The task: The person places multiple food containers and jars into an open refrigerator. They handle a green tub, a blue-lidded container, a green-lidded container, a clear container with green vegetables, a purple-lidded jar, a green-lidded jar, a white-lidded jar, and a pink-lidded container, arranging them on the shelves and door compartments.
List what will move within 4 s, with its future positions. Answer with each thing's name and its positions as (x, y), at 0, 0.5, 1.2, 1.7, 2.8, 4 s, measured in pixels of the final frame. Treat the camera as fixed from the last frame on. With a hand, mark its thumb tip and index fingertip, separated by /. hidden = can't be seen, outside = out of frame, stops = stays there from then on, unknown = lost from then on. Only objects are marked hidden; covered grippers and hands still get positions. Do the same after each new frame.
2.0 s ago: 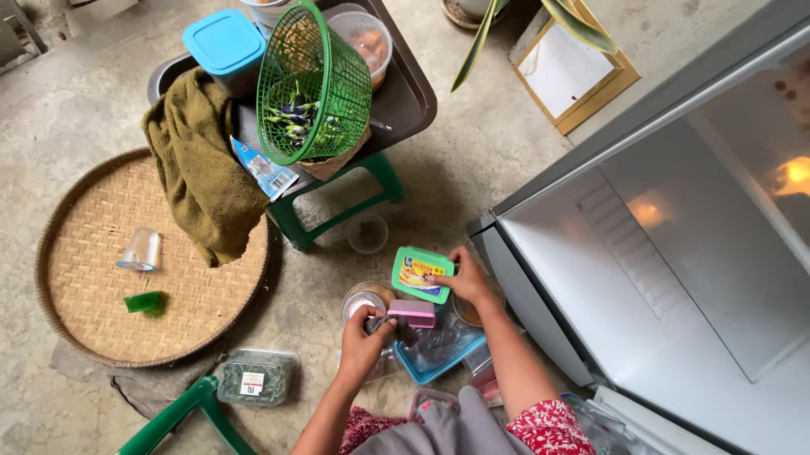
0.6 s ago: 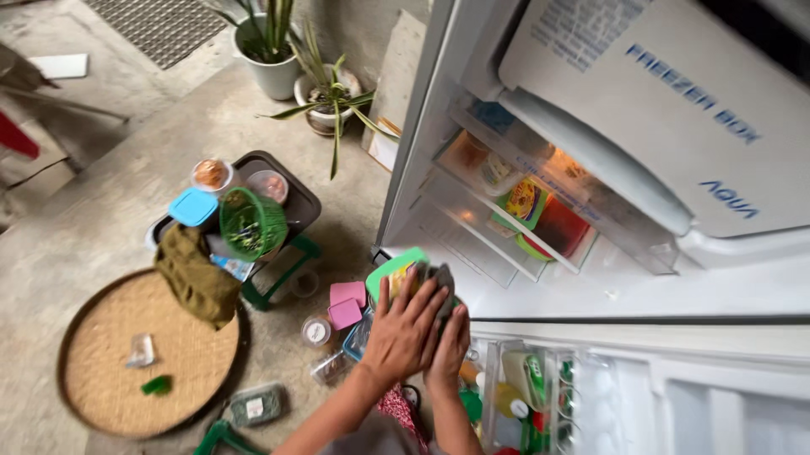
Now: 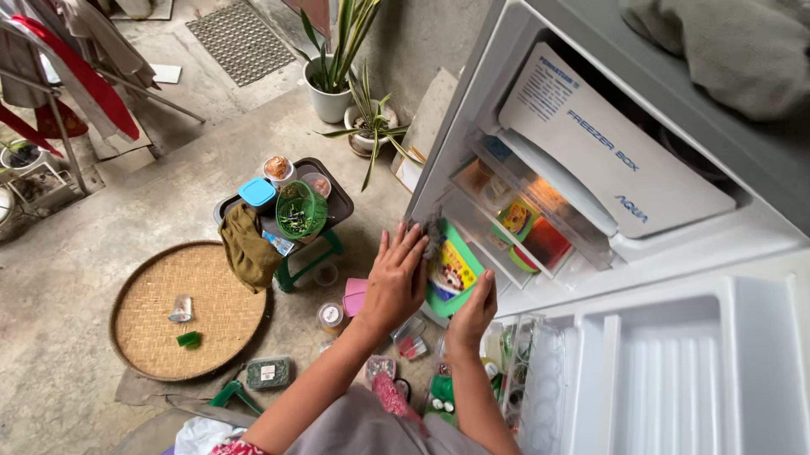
green tub with yellow label: (452, 268) (441, 257) (443, 278) (450, 263) (484, 174) (497, 170)
dark grey wiping cloth: (429, 240) (450, 284) (416, 256) (450, 277) (400, 264) (481, 195)
left hand: (423, 262)/(425, 236) (443, 321)/(450, 291) (413, 281)/(418, 260) (437, 311)/(445, 295) (397, 263)/(397, 258) (483, 168)/(483, 178)
right hand: (493, 271)/(473, 261) (493, 279)/(470, 269) (485, 279)/(464, 277) (496, 279)/(482, 269) (492, 184)/(480, 189) (502, 203)/(514, 207)

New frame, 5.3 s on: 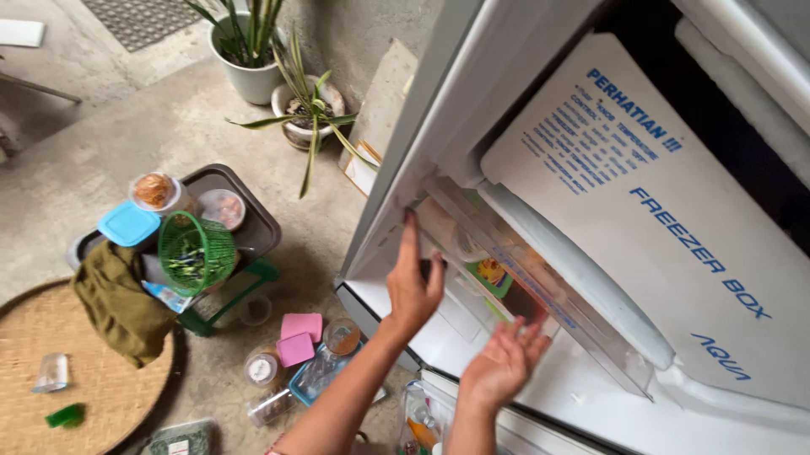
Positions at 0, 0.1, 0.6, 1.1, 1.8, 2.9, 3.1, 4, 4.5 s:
dark grey wiping cloth: (427, 270) (434, 273) (431, 293) (371, 337) (124, 415) (162, 453) (195, 433) (213, 373) (208, 346)
green plastic mesh basket with flowers: (196, 253) (196, 253) (196, 253) (196, 253) (196, 253) (196, 253) (196, 253) (196, 253) (197, 271)
left hand: (435, 255)/(404, 213) (445, 263)/(429, 212) (434, 285)/(445, 233) (381, 342)/(364, 299) (140, 408)/(116, 393) (173, 449)/(163, 434) (203, 432)/(195, 420) (192, 358)/(191, 345) (156, 330)/(180, 311)
right hand: (505, 334)/(548, 325) (519, 350)/(561, 342) (527, 353)/(573, 347) (502, 351)/(558, 341) (403, 378)/(444, 336) (316, 419)/(320, 393) (299, 398)/(302, 380) (242, 309)/(249, 280) (215, 302)/(219, 280)

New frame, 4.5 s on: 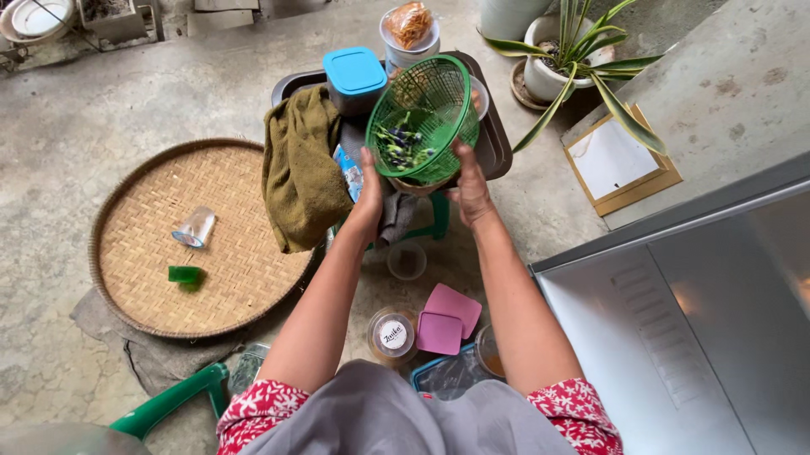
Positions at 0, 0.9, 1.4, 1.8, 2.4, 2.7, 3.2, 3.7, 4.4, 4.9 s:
dark grey wiping cloth: (396, 216) (388, 302) hidden hidden hidden hidden hidden hidden hidden hidden
green plastic mesh basket with flowers: (421, 119) (514, 177) hidden hidden hidden hidden hidden hidden hidden hidden
left hand: (364, 151)/(382, 157) (411, 169)/(420, 167) unknown
right hand: (461, 147)/(451, 136) outside/(730, 204) unknown

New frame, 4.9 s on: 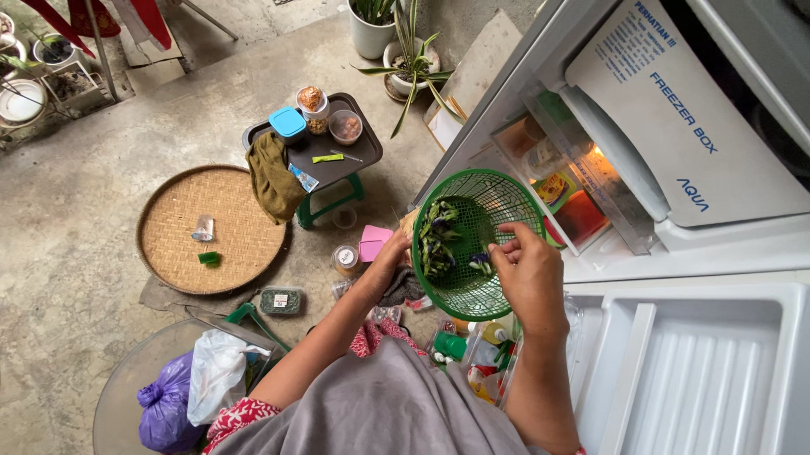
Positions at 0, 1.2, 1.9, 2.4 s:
dark grey wiping cloth: (402, 287) (412, 286) (446, 274) (440, 261)
green plastic mesh basket with flowers: (478, 244) (494, 259) (532, 264) (525, 276)
small woven bamboo basket: (410, 227) (431, 229) (477, 224) (481, 224)
left hand: (410, 235)/(424, 220) (431, 234)/(446, 227) (477, 230)/(488, 228) (480, 227)/(488, 234)
right hand: (492, 248)/(500, 233) (454, 257)/(457, 241) (558, 251)/(567, 236) (527, 238)/(534, 232)

